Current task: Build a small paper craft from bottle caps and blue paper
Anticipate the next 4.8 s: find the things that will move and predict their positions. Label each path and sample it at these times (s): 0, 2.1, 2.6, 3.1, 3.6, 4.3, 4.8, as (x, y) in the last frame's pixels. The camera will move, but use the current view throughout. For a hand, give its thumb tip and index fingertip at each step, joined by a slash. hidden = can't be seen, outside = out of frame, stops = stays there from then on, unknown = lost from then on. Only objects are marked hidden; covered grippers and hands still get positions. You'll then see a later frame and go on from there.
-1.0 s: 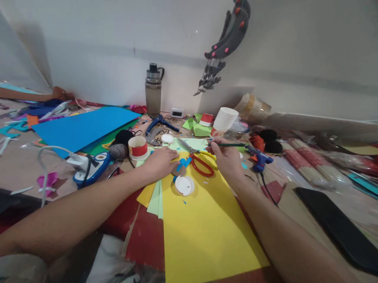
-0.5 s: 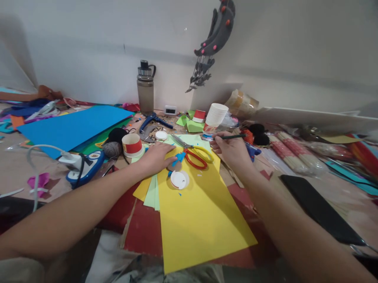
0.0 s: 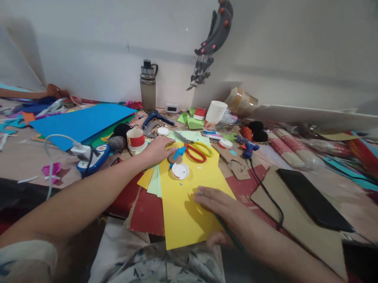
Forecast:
dark green pencil: (227, 230) hidden (204, 155) (217, 159) (217, 169) (217, 165) (217, 165)
large yellow paper sheet: (194, 197) (192, 156) (196, 205) (196, 208) (202, 219) stops
red and yellow scissors: (193, 148) (193, 148) (190, 147) (201, 147) (201, 154) (203, 152) (204, 149)
brown disc with blue paper pieces: (177, 156) hidden (170, 154) (170, 163) (170, 176) stops
left hand: (177, 148)/(176, 142) (177, 147)/(178, 143) (177, 152)/(179, 141) (176, 163)/(182, 149) (174, 153)/(178, 154) (175, 141)/(175, 144) (178, 147)/(173, 143)
right hand: (205, 240)/(194, 199) (218, 147)/(213, 144) (197, 151)/(197, 148) (207, 156)/(208, 150) (209, 164)/(209, 156) (210, 161)/(210, 155) (210, 159)/(210, 154)

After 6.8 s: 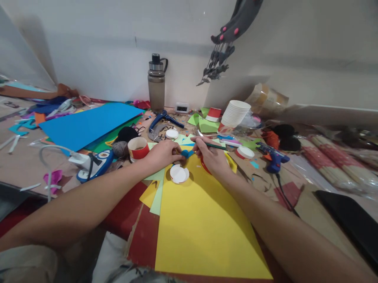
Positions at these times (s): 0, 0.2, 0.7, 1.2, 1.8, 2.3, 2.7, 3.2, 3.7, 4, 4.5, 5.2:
dark green pencil: (211, 145) (210, 146) (203, 150) (204, 149) (205, 145) (204, 142) (198, 137) (197, 138) (199, 138) (203, 136) (213, 133) (221, 130)
brown disc with blue paper pieces: (182, 158) (182, 158) (182, 158) (183, 150) (182, 155) (182, 155) (182, 156) (182, 156) (182, 156) (183, 156) (181, 149) (188, 131)
left hand: (184, 157)/(181, 154) (182, 154)/(181, 153) (183, 161)/(181, 152) (184, 147)/(181, 146) (182, 150)/(179, 151) (181, 156)/(183, 156) (182, 156)/(183, 158) (181, 156)/(183, 161) (180, 157)/(183, 155) (182, 159)/(181, 152) (181, 149)/(180, 144) (195, 123)/(193, 123)
right hand: (197, 139)/(191, 141) (195, 141)/(190, 142) (192, 148)/(189, 148) (194, 146)/(191, 146) (191, 145)/(190, 144) (190, 144)/(189, 145) (187, 141)/(186, 145) (187, 143)/(184, 146) (187, 141)/(186, 144) (189, 138)/(188, 140) (196, 131)/(195, 132) (197, 126)/(200, 124)

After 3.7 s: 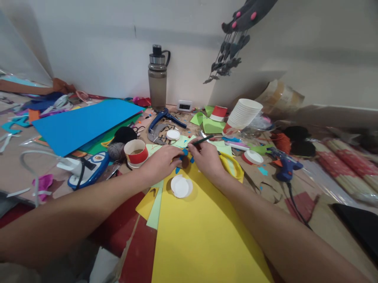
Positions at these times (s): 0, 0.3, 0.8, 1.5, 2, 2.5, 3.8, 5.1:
dark green pencil: (203, 140) (207, 139) (222, 139) (238, 139) (225, 141) (221, 142) (222, 145) (214, 153)
brown disc with blue paper pieces: (184, 160) (184, 161) (182, 152) (190, 135) (190, 135) (190, 136) (188, 139) (187, 140)
left hand: (181, 160)/(184, 158) (183, 162)/(182, 154) (182, 152)/(181, 146) (199, 126)/(196, 125) (197, 131)/(195, 131) (198, 133)/(196, 130) (196, 132)/(194, 132) (193, 133)/(195, 132)
right hand: (189, 144)/(187, 146) (192, 141)/(191, 142) (199, 134)/(199, 135) (202, 129)/(205, 126) (197, 133)/(198, 131) (197, 134)/(197, 132) (195, 136)/(197, 133) (193, 136)/(196, 136)

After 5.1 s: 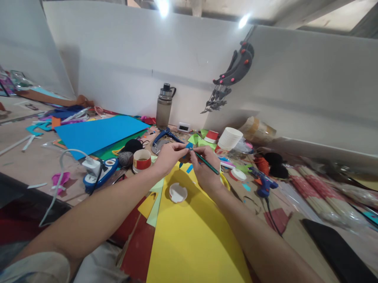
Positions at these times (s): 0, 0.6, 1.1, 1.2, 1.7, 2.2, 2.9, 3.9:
dark green pencil: (206, 163) (206, 163) (206, 163) (207, 162) (208, 158) (214, 147) (188, 164) (186, 170)
brown disc with blue paper pieces: (187, 154) (187, 154) (187, 154) (186, 154) (183, 159) (181, 157) (177, 147) (180, 153)
left hand: (192, 149)/(193, 149) (192, 149)/(193, 149) (194, 148)/(192, 150) (193, 148)/(191, 150) (191, 154)/(187, 156) (187, 151)/(184, 152) (184, 142)/(181, 143) (189, 147)/(184, 147)
right hand: (192, 151)/(193, 152) (192, 151)/(193, 152) (192, 151)/(193, 153) (193, 151)/(195, 152) (192, 151)/(193, 149) (195, 148)/(197, 150) (191, 178)/(191, 175) (208, 155)/(205, 157)

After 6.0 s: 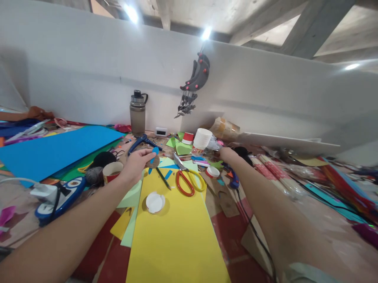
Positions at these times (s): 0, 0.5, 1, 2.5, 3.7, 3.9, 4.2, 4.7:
red pen: hidden hidden hidden hidden (186, 137) (184, 140) (178, 149) (177, 153)

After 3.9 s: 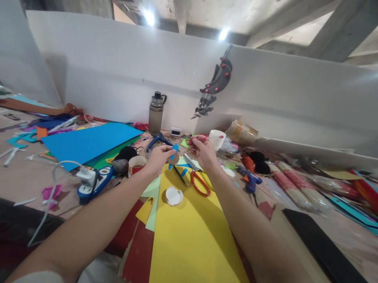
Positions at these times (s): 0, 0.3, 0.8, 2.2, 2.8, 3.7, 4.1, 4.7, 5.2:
red pen: (203, 139) (198, 147) (196, 151) stops
right hand: (191, 137)/(190, 139) (183, 144)/(184, 145) (180, 149)/(181, 149) stops

